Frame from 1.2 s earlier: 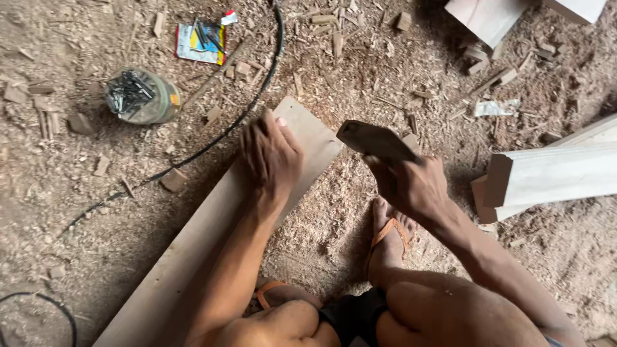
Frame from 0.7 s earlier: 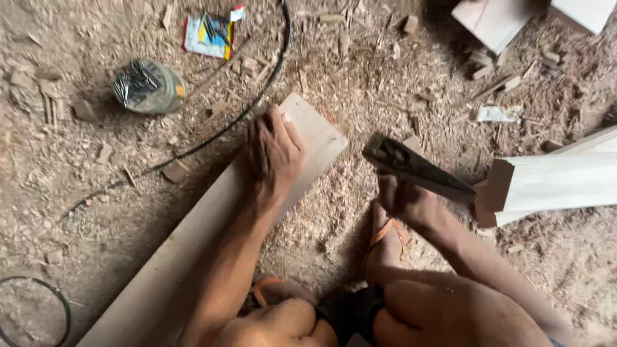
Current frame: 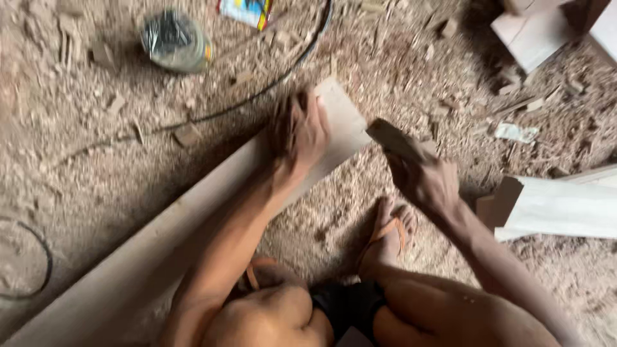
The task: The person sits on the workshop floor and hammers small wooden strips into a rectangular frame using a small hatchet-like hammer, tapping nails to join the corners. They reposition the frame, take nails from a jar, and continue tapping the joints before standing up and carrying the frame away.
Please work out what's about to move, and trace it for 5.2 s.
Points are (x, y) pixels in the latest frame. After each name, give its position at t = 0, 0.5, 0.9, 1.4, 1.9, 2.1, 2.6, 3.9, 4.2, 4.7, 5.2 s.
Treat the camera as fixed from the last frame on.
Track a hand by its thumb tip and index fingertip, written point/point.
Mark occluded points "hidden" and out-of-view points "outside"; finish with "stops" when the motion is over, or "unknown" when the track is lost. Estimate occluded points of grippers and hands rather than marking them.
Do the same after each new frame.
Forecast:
small hatchet-like hammer: (401, 147) (398, 141) (422, 152) (418, 177) (375, 216) (375, 216) hidden hidden hidden hidden hidden
long rectangular wooden frame with divider: (169, 241) (172, 236) (182, 238) (153, 205) (190, 214) (194, 220) (132, 305) (53, 292) (64, 306) outside outside
left hand: (322, 110)/(312, 88) (317, 103)/(306, 80) (310, 184)/(296, 141) (222, 131)/(223, 100) (237, 156)/(249, 136) (217, 167)/(227, 140) outside outside outside outside outside
right hand: (396, 146)/(399, 142) (387, 153)/(395, 147) (403, 145)/(408, 158) (377, 130)/(386, 123) (367, 96)/(325, 99) (368, 87)/(343, 121) (341, 214)/(300, 173) (234, 304)/(201, 235) (259, 318)/(224, 252) outside outside

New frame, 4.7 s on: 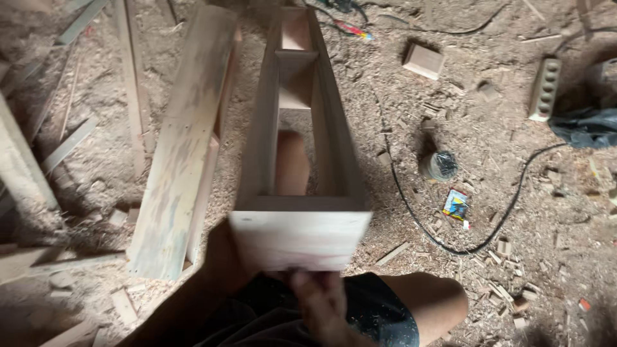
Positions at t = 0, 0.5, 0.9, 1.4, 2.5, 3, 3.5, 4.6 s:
long rectangular wooden frame with divider: (299, 130) (234, 139) (237, 154) (186, 146) (129, 111) (136, 114) stops
left hand: (263, 235)/(262, 213) (118, 236)/(154, 211) (126, 245)/(155, 233) (93, 303)/(106, 283) (28, 208)/(47, 219) (99, 218)/(82, 214) (248, 192)/(259, 172) (306, 337)/(303, 322)
right hand: (305, 271)/(309, 250) (269, 116)/(270, 117) (236, 133)/(235, 129) (193, 152)/(194, 134) (183, 149)/(161, 141) (399, 218)/(413, 209) (374, 272)/(383, 264) outside

